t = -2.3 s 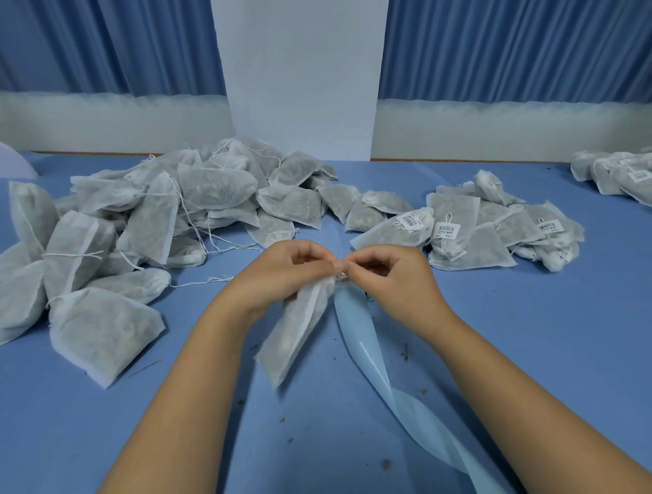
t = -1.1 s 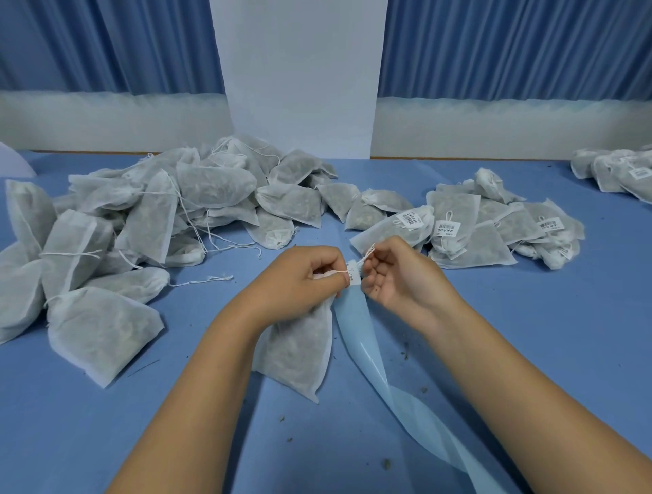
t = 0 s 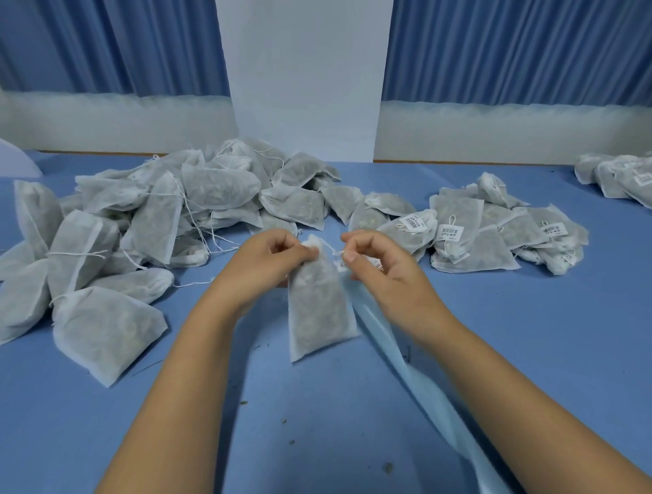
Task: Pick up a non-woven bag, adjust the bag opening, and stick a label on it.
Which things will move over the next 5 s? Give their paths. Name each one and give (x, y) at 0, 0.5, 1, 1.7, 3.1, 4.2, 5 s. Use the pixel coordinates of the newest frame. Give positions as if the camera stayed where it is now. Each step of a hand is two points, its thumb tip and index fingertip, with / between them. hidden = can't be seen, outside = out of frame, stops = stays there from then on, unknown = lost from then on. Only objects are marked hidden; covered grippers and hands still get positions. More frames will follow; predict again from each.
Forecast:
white non-woven drawstring bag: (319, 300) (323, 283) (308, 272) (300, 278) (302, 280) (297, 277) (304, 292)
label roll with light blue backing strip: (402, 365) (402, 365) (386, 360) (358, 359) (365, 362) (362, 361) (352, 369)
white barcode label: hidden hidden (352, 265) (349, 270) (352, 275) hidden (395, 224)
left hand: (316, 249)/(302, 258) (331, 230)/(320, 236) (313, 250)/(313, 251) (313, 257)/(322, 260) (319, 261)/(336, 259) (308, 257)/(321, 257) (320, 269)/(320, 273)
right hand: (344, 253)/(342, 256) (335, 265)/(331, 268) (357, 268)/(360, 255) (347, 289)/(353, 258) (357, 275)/(351, 260) (363, 268)/(373, 267) (393, 232)/(401, 223)

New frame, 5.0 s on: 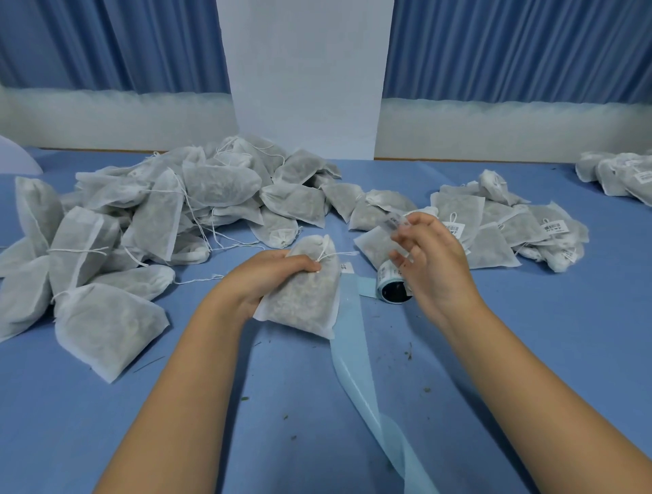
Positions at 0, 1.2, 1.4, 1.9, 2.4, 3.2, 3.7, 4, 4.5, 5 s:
white non-woven drawstring bag: (306, 288) (335, 297) (335, 298) (345, 287) (346, 233) (423, 197) stops
white non-woven drawstring bag: (275, 229) (275, 229) (275, 229) (275, 229) (275, 229) (275, 229) (273, 227) (286, 231) (327, 251) (327, 260)
white barcode label: (396, 221) (346, 263) (345, 266) (348, 257) hidden hidden hidden hidden hidden hidden
left hand: (322, 266)/(322, 270) (351, 281)/(352, 268) (346, 254)/(350, 269) (344, 250)/(356, 251) (286, 222)/(306, 241) (286, 255)/(284, 238) (274, 248)/(274, 243) (279, 221)/(286, 214) (319, 246)/(334, 237) (349, 268)/(350, 249)
right hand: (394, 229)/(403, 220) (348, 257)/(351, 254) (346, 259)/(350, 254) (353, 249)/(356, 258) (365, 238)/(378, 241) (357, 261)/(343, 259) (355, 263)/(341, 264) (354, 264)/(344, 261) (340, 261)/(349, 245) (345, 261)/(346, 260)

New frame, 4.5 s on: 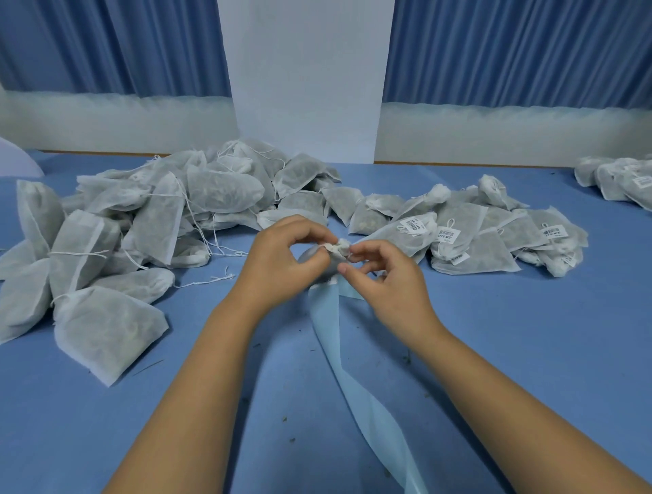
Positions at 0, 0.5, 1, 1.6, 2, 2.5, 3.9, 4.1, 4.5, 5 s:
white non-woven drawstring bag: (326, 257) (326, 265) (300, 259) (316, 296) (292, 327) (303, 321) (305, 330) stops
left hand: (319, 250)/(333, 241) (349, 272)/(349, 253) (316, 263)/(322, 269) (341, 244)/(356, 244) (348, 273)/(355, 285) (329, 247)/(340, 264) (343, 263)/(343, 276) (342, 262)/(347, 271) (340, 257)/(346, 273) (342, 262)/(350, 276)
right hand: (339, 265)/(348, 249) (345, 265)/(345, 264) (348, 265)/(349, 271) (345, 268)/(334, 271) (363, 247)/(356, 245) (365, 259)/(356, 252) (346, 272)/(342, 281) (345, 271)/(340, 277) (351, 268)/(344, 267) (339, 273)/(344, 268)

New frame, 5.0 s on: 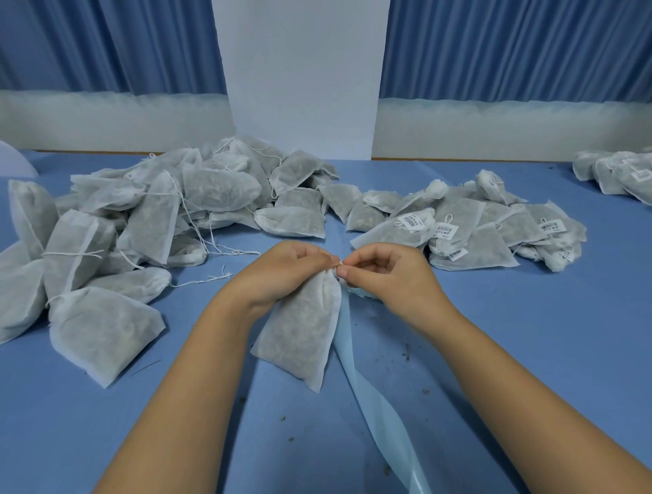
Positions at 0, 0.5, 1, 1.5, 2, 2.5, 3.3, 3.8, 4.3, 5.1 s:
white non-woven drawstring bag: (302, 328) (298, 334) (299, 331) (306, 300) (317, 279) (290, 271) (288, 269) (290, 267) (289, 265) (323, 307)
label roll with light blue backing strip: (346, 362) (346, 362) (346, 362) (346, 362) (346, 362) (350, 355) (351, 354) (358, 355) (351, 354) (366, 372)
white barcode label: hidden hidden hidden hidden hidden (337, 279) (338, 276) (342, 271) (337, 271) (340, 264)
left hand: (339, 259)/(347, 273) (352, 275)/(347, 283) (353, 267)/(351, 283) (323, 237)/(313, 249) (334, 226)/(321, 230) (300, 249)/(297, 256) (309, 257)/(332, 264) (310, 255)/(332, 263) (311, 254)/(332, 262) (346, 288)/(347, 289)
right hand: (336, 270)/(341, 265) (350, 252)/(347, 260) (372, 238)/(370, 244) (344, 243)/(347, 246) (324, 269)/(325, 269) (350, 256)/(364, 263) (345, 283)/(339, 264) (347, 268)/(346, 257) (347, 269)/(344, 263) (349, 253)/(365, 217)

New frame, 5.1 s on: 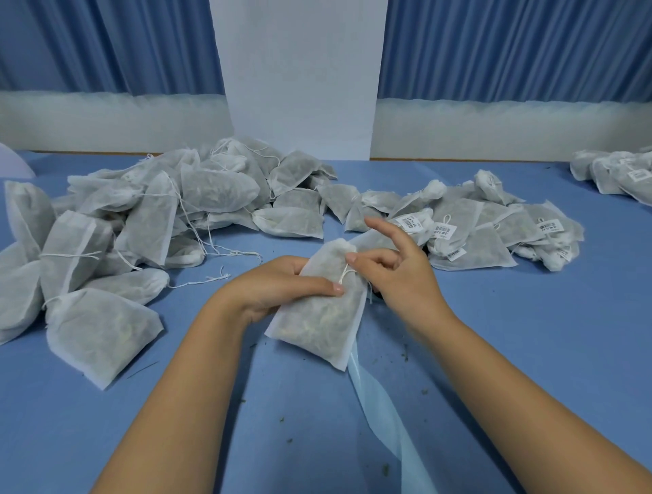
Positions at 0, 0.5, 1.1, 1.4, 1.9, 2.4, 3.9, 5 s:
white non-woven drawstring bag: (322, 308) (320, 300) (320, 299) (323, 296) (331, 278) (425, 162) (461, 178) (461, 178)
white non-woven drawstring bag: (288, 222) (288, 222) (288, 222) (288, 222) (288, 222) (288, 222) (301, 212) (312, 264)
white barcode label: (339, 265) (340, 261) (340, 264) (343, 263) (328, 246) (450, 160) hidden hidden
left hand: (345, 289)/(345, 290) (338, 284)/(341, 283) (336, 255)/(342, 273) (341, 250)/(347, 269) (315, 233)/(326, 263) (301, 259)/(298, 279) (293, 216)/(281, 216) (344, 259)/(352, 268)
right hand: (347, 254)/(364, 218) (346, 252)/(346, 258) (350, 252)/(351, 239) (351, 252)/(350, 256) (351, 270)/(360, 267) (392, 224)/(398, 191) (351, 260)/(355, 237) (348, 262)/(340, 259)

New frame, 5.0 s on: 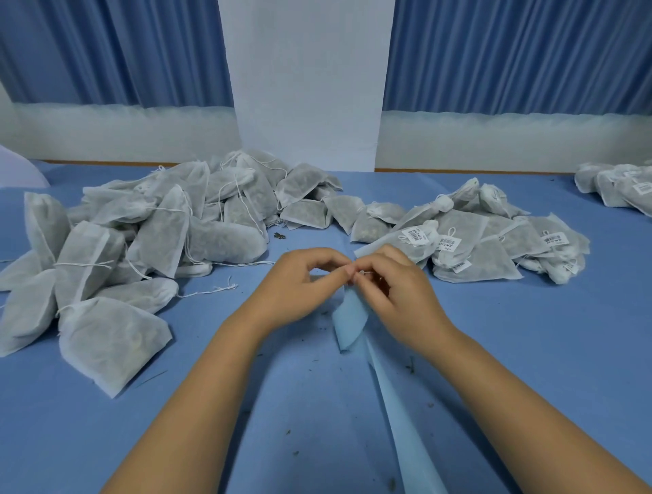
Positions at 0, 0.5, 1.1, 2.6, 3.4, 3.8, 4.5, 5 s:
white non-woven drawstring bag: (319, 275) (291, 309) (300, 327) (316, 322) (296, 337) stops
left hand: (350, 270)/(359, 280) (336, 276)/(340, 287) (336, 259)/(348, 255) (351, 259)/(352, 248) (338, 266)/(348, 281) (343, 269)/(349, 283) (340, 281)/(336, 294) (336, 273)/(340, 280)
right hand: (355, 273)/(347, 270) (368, 258)/(365, 253) (356, 271)/(349, 264) (347, 280)/(339, 278) (357, 267)/(355, 264) (350, 279)/(347, 283) (342, 288)/(329, 272) (344, 279)/(339, 284)

